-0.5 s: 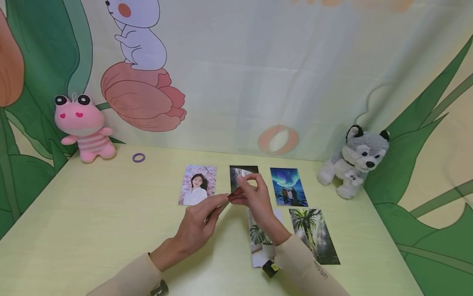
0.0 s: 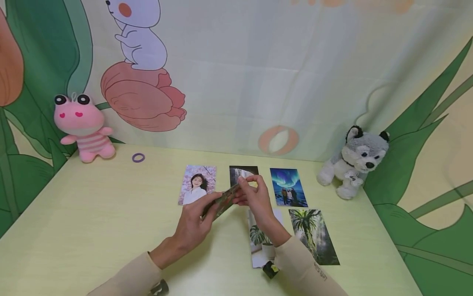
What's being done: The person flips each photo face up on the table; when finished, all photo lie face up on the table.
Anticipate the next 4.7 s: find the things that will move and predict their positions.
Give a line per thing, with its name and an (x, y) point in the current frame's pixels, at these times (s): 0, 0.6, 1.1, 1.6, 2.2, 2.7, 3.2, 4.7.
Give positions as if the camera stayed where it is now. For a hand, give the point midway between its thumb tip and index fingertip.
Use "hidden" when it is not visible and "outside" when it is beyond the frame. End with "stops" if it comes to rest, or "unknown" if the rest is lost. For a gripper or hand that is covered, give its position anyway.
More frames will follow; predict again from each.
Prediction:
red parrot photo: (221, 201) (217, 189) (217, 188) (220, 191) (222, 197) (219, 208) (214, 225) (210, 240)
left hand: (222, 196) (210, 179) (206, 177) (207, 184) (208, 197) (205, 210) (204, 227) (201, 242)
right hand: (241, 177) (237, 180) (240, 177) (244, 178) (246, 177) (238, 182) (232, 196) (223, 212)

